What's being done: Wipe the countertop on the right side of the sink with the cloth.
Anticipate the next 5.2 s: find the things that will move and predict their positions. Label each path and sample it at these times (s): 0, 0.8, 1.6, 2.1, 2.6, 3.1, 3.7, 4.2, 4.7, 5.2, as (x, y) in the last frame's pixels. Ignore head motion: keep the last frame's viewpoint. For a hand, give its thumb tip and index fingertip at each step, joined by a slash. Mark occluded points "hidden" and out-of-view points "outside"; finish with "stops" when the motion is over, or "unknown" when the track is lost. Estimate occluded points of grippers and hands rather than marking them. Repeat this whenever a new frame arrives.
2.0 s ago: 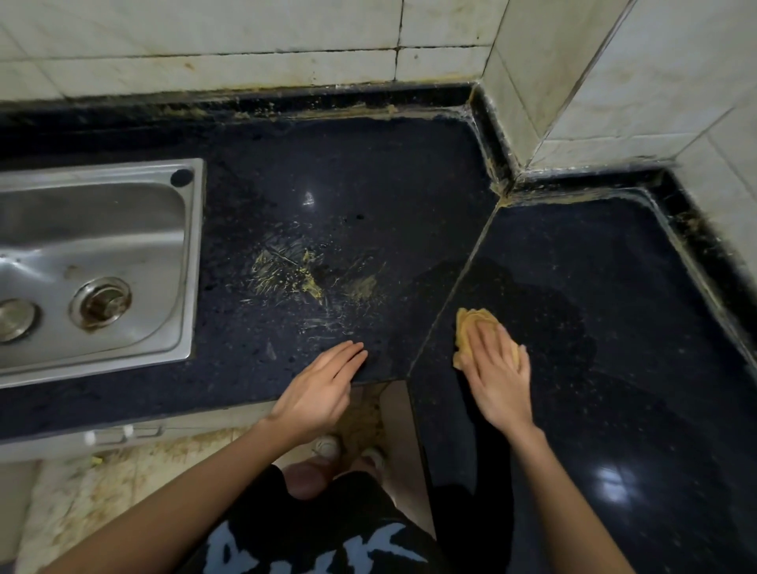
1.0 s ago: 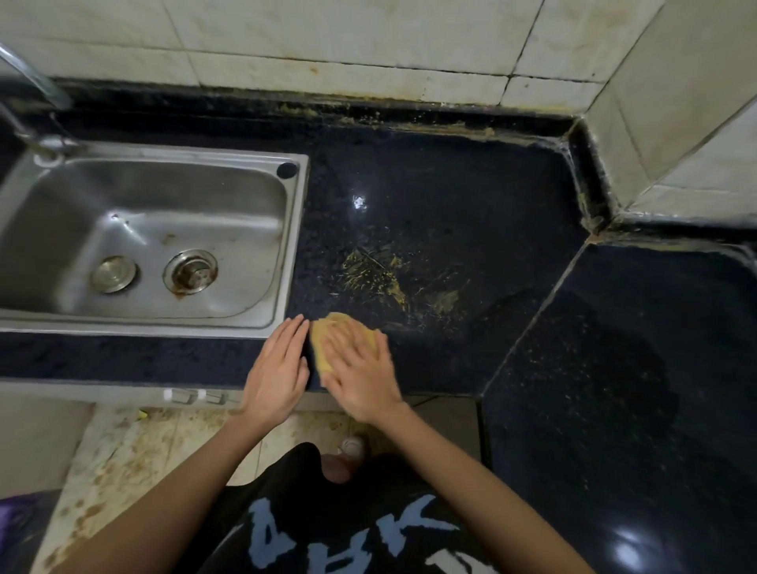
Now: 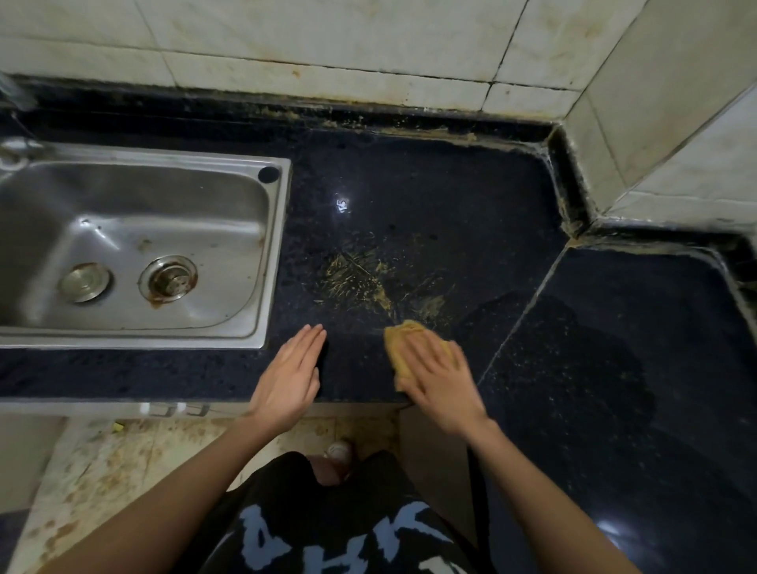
yellow cloth: (406, 344) (390, 321) (448, 291) (473, 270) (474, 270) (466, 275) (454, 290) (408, 309) (386, 262) (422, 242)
left hand: (315, 367)/(316, 337) (301, 339)/(301, 309) (309, 354)/(312, 326) (304, 356)/(305, 331) (304, 353)/(306, 328) (304, 355)/(305, 331) (304, 355)/(307, 330) (304, 355)/(307, 330) (287, 343)/(283, 316) (288, 345)/(285, 323)
right hand: (403, 372)/(404, 344) (387, 348)/(391, 317) (435, 310)/(446, 286) (459, 287)/(473, 265) (464, 286)/(476, 264) (458, 293)/(467, 270) (444, 310)/(452, 285) (409, 313)/(415, 282) (378, 269)/(394, 245) (419, 248)/(438, 225)

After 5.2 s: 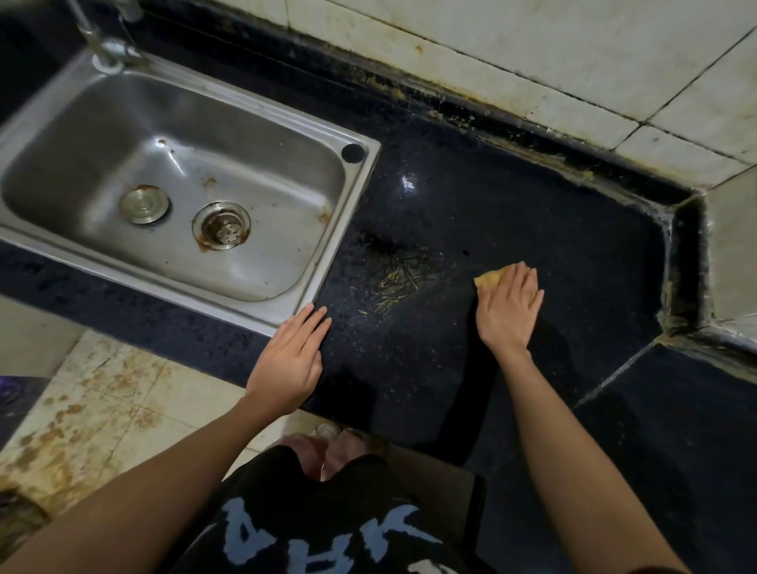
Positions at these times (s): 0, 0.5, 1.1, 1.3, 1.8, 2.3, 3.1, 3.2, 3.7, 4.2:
yellow cloth: (492, 281) (474, 264) (420, 245) (356, 291) (343, 258) (367, 300) (317, 356) (356, 318) (341, 327) (303, 348)
left hand: (317, 349)/(321, 321) (318, 348)/(321, 321) (319, 349)/(322, 321) (319, 349)/(322, 321) (317, 349)/(323, 320) (315, 349)/(321, 318) (280, 361)/(286, 332) (279, 361)/(285, 332) (279, 366)/(283, 335) (258, 359)/(261, 332)
right hand: (487, 287)/(517, 268) (472, 272)/(495, 247) (419, 251)/(438, 225) (360, 303)/(363, 269) (344, 266)/(351, 232) (373, 313)/(382, 279) (319, 374)/(323, 337) (359, 330)/(372, 296) (347, 340)/(352, 306) (301, 363)/(310, 323)

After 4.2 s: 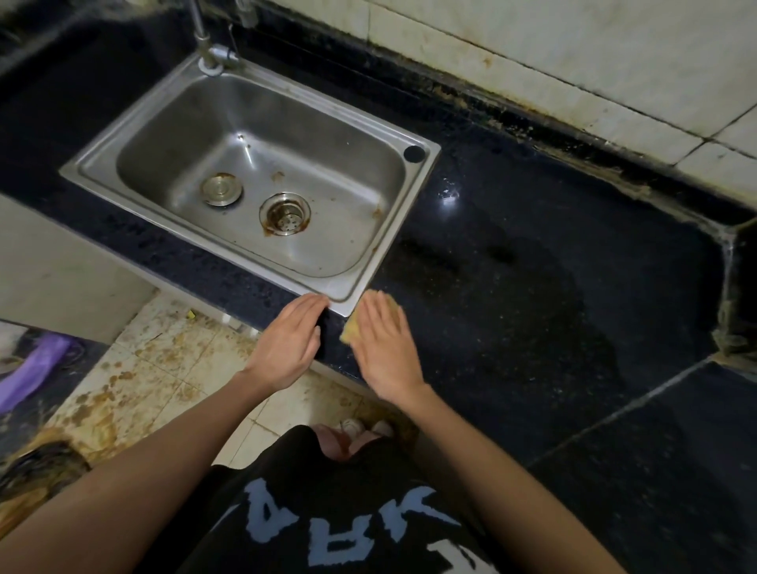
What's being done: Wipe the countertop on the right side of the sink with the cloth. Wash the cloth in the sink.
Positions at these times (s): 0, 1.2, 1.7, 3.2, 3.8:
yellow cloth: (357, 323) (334, 353) (249, 331) (286, 160) (290, 135)
left hand: (319, 325)/(321, 304) (289, 319)/(288, 294) (218, 318)/(227, 284) (223, 59)/(220, 13) (221, 101)/(229, 53)
right hand: (355, 336)/(365, 301) (346, 375)/(335, 345) (255, 339)/(249, 325) (300, 146)/(285, 146) (305, 123)/(296, 122)

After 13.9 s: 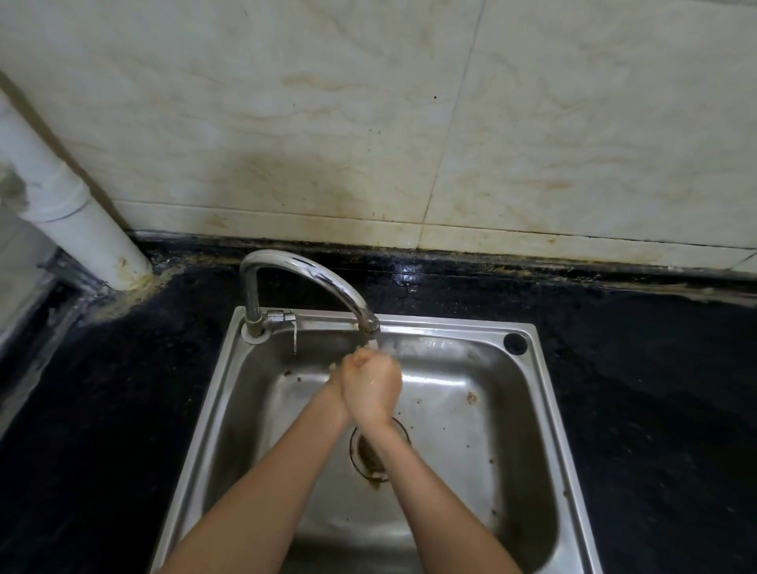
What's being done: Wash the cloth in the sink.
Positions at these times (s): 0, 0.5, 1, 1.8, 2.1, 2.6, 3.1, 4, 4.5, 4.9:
yellow cloth: hidden hidden (368, 374) (367, 368) (363, 374) (383, 401) (438, 387) (460, 395) (476, 401) (486, 382)
chrome faucet lever: (295, 336) (295, 336) (295, 336) (293, 321) (292, 319) stops

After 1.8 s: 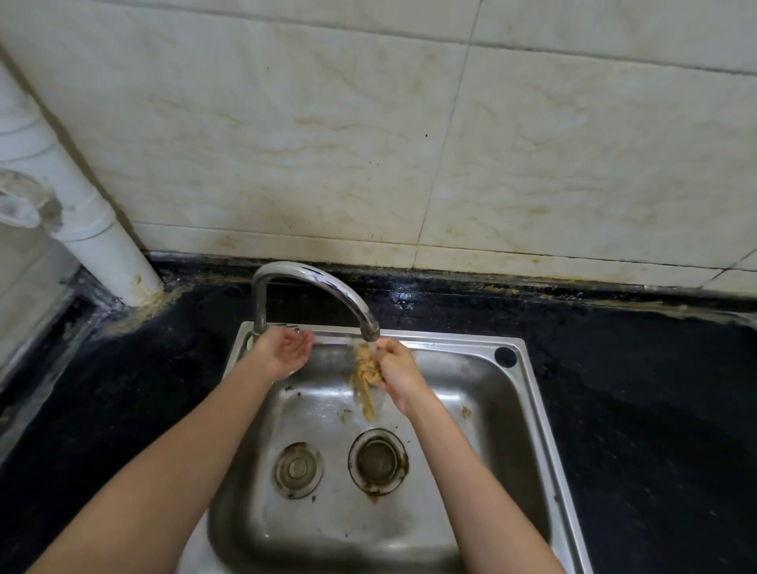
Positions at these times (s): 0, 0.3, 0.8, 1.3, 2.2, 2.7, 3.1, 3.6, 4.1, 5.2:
yellow cloth: (367, 376) (363, 382) (382, 403) (432, 383) (450, 384) (463, 385) (472, 373) (444, 373) (419, 373) hidden
left hand: (301, 341)/(308, 332) (301, 312)/(300, 301) (381, 392)/(397, 404) (450, 380)/(434, 380) (411, 436)/(417, 406) (455, 356)/(488, 416) unknown
right hand: (376, 351)/(365, 349) (366, 357)/(361, 350) (373, 417)/(367, 371) (431, 356)/(399, 352) (425, 373)/(419, 374) (482, 375)/(443, 302) (477, 307)/(465, 284) (405, 340)/(407, 370) (428, 317)/(408, 300) (409, 388)/(400, 403)

